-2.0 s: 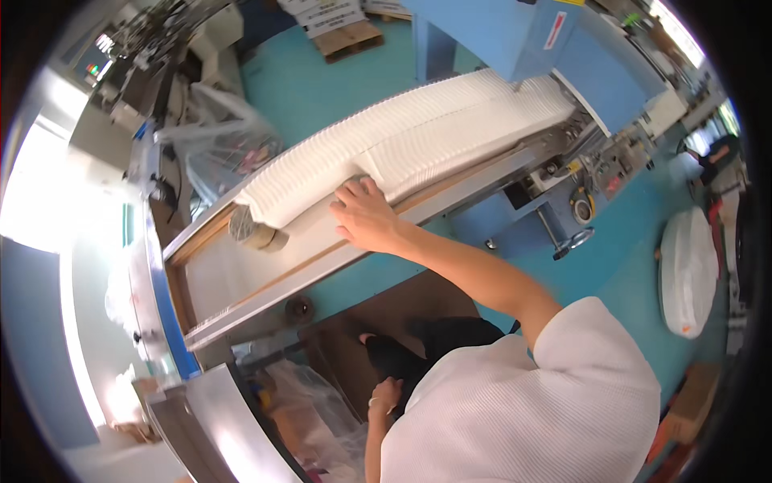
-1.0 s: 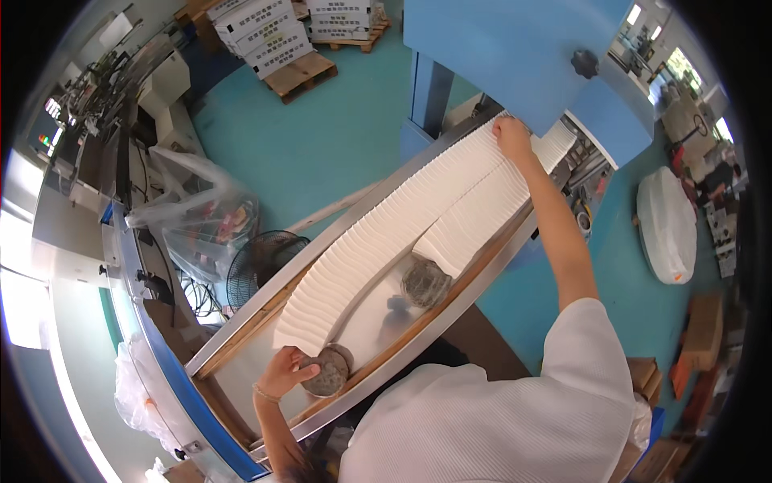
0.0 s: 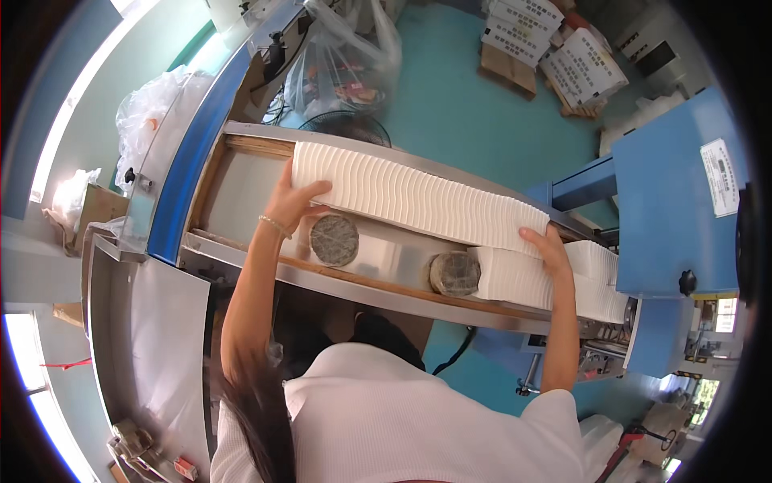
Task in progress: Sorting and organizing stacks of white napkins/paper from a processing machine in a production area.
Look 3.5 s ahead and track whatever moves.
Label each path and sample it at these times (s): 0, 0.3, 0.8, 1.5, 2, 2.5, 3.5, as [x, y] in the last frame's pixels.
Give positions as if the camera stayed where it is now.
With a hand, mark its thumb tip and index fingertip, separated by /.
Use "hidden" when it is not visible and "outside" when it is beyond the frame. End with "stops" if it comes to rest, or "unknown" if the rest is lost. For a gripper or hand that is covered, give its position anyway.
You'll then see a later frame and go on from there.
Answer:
long row of folded white napkins: [422, 200] [377, 178] [187, 354] [176, 363] [175, 360] [173, 355] [173, 349]
small white napkin stack: hidden hidden hidden [167, 239] [160, 184] stops
small white napkin stack: hidden hidden hidden hidden [164, 245] [159, 190] [159, 190]
small white napkin stack: hidden hidden hidden hidden hidden [160, 237] [157, 147]
left hand: [328, 186]/[310, 158] [258, 191]/[238, 158] [178, 423]/[170, 419] [175, 447]/[183, 458] [175, 449]/[184, 459] [174, 447]/[183, 457] [174, 442]/[183, 454]
right hand: [523, 230]/[523, 218] [515, 205]/[516, 188] [190, 300]/[194, 268] [164, 242]/[173, 247] [170, 249]/[177, 252] stops

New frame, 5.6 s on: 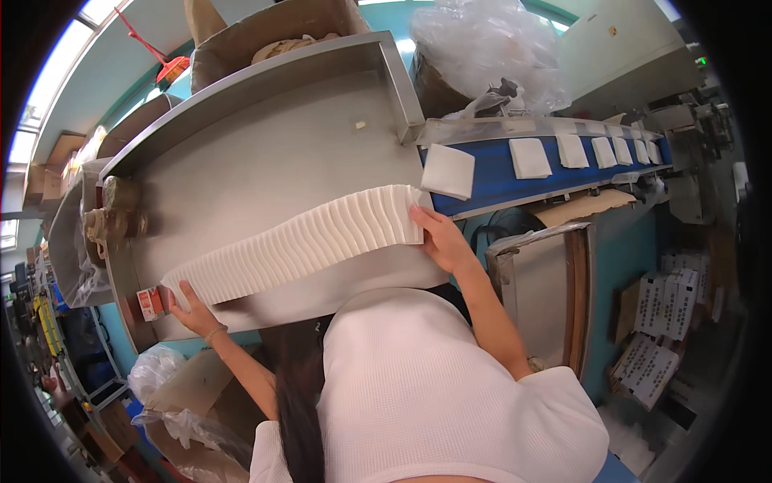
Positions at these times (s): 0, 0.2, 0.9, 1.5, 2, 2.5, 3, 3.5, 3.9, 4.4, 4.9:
long row of folded white napkins: [299, 243] [296, 245] [301, 243] [302, 244] [294, 248] [306, 231] [308, 230] [307, 229] [320, 234] stops
left hand: [181, 283]/[171, 289] [182, 283]/[172, 290] [177, 285]/[170, 291] [170, 274]/[165, 277] [184, 267]/[191, 268] [200, 250]/[188, 256] [214, 245]/[193, 251] [215, 245]/[194, 250] [219, 247]/[199, 251] unknown
right hand: [415, 207]/[401, 211] [424, 214]/[416, 210] [411, 219]/[406, 212] [409, 206]/[399, 208] [416, 201]/[410, 200] [429, 188]/[423, 185] [431, 215]/[422, 203] [419, 190]/[410, 192] [454, 198]/[439, 198] [432, 208]/[423, 207] [412, 207]/[402, 207]

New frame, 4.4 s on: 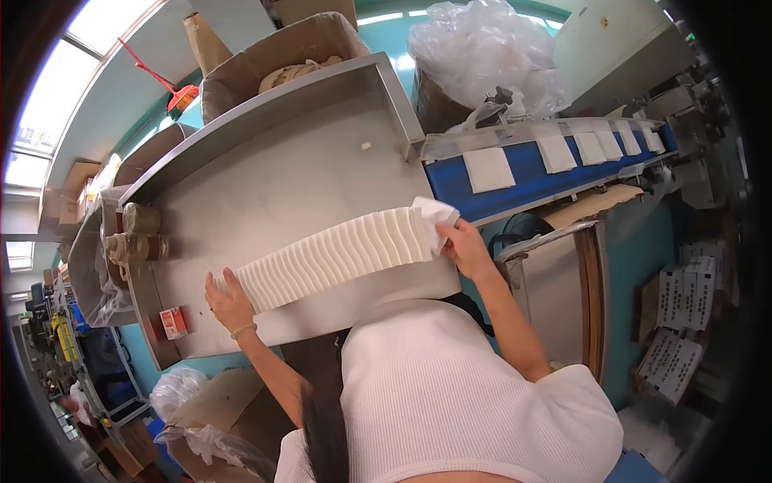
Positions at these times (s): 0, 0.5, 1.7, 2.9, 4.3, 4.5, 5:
right hand: [439, 220]/[431, 220] [418, 221]/[410, 221] [428, 209]/[424, 202] [430, 209]/[424, 206] [433, 200]/[422, 203] [439, 193]/[429, 201] [441, 203]/[431, 208]

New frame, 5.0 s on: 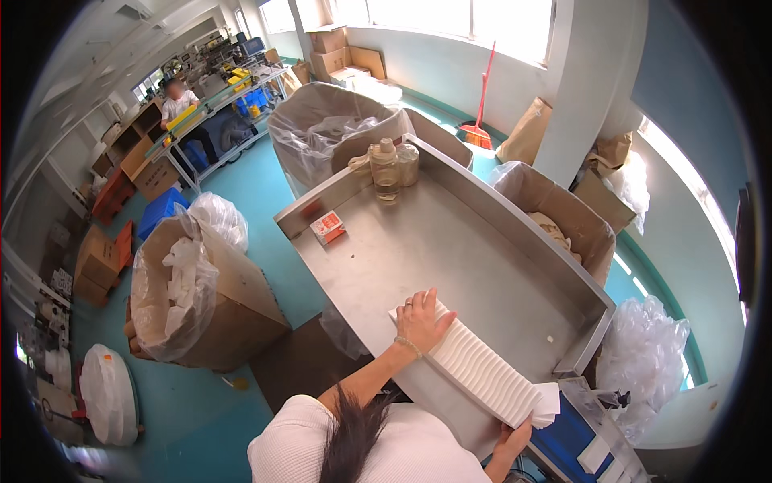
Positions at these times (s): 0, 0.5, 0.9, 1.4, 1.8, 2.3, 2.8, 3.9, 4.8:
long row of folded white napkins: [474, 368] [478, 362] [480, 369] [515, 349] [512, 348] [499, 339] [514, 344] [479, 361] [475, 357]
thick white napkin stack: [545, 403] [540, 402] [557, 411] [557, 411] [591, 451] [642, 474] stops
left hand: [452, 314]/[432, 289] [444, 302]/[427, 277] [444, 307]/[425, 282] [473, 324]/[450, 287] [475, 325]/[458, 288] [470, 321]/[451, 284] [477, 327]/[462, 290] [440, 315]/[423, 278] [450, 321]/[433, 285]
right hand: [533, 411]/[524, 407] [519, 407]/[506, 410] [526, 407]/[517, 404] [566, 389]/[573, 393] [598, 460]/[600, 468] [582, 422]/[578, 427] [556, 372]/[556, 376] [521, 389]/[514, 388] [519, 389]/[515, 388]

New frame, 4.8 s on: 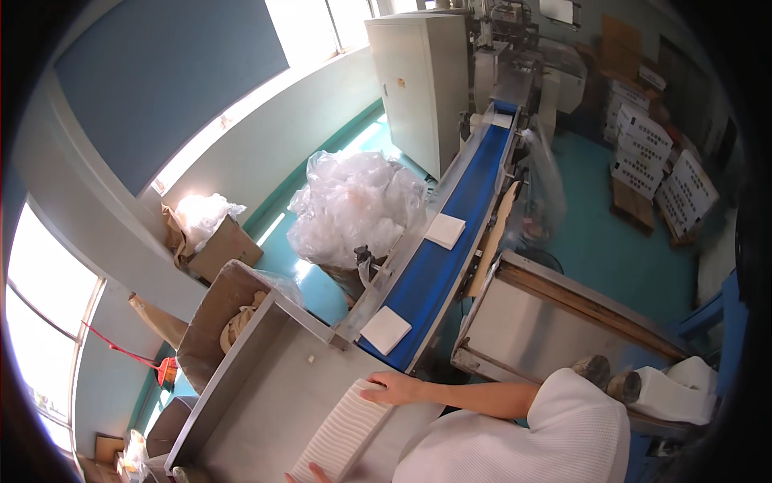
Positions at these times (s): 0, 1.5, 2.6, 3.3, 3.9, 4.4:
long row of folded white napkins: [344, 435] [352, 420] [361, 416] stops
left hand: [314, 464]/[290, 473] [326, 448]/[299, 465] [336, 441]/[307, 457] [339, 444]/[304, 454] [342, 439]/[304, 452] [351, 433]/[308, 444]
right hand: [365, 390]/[370, 384] [401, 361]/[396, 355] [404, 345]/[400, 352] [389, 363]/[389, 367] [376, 384]/[381, 381] [380, 381]/[384, 378]

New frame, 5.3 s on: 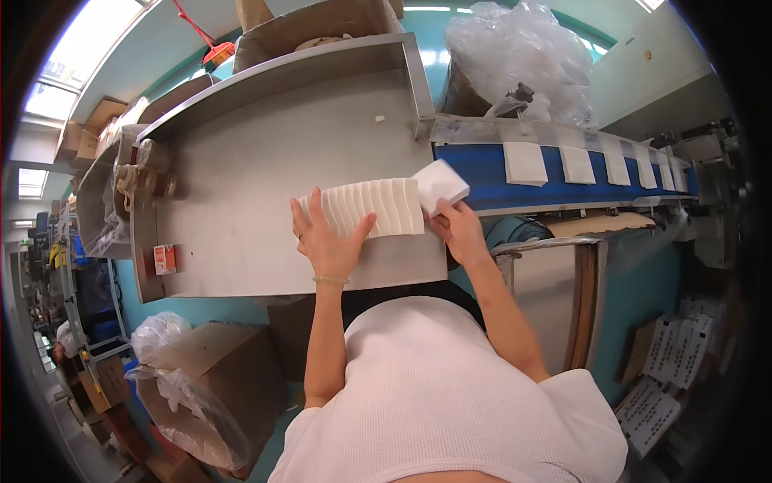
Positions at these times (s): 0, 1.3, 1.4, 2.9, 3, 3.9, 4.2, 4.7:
long row of folded white napkins: [364, 208] [359, 209] [361, 210] [365, 208] [362, 208] [380, 203] [390, 203] [374, 206]
right hand: [441, 194]/[434, 197] [422, 197]/[415, 207] [408, 201]/[408, 207] [417, 212]/[412, 212] [416, 214]/[413, 213] [430, 210]/[424, 206] [432, 190]/[428, 190] [452, 187]/[439, 190]

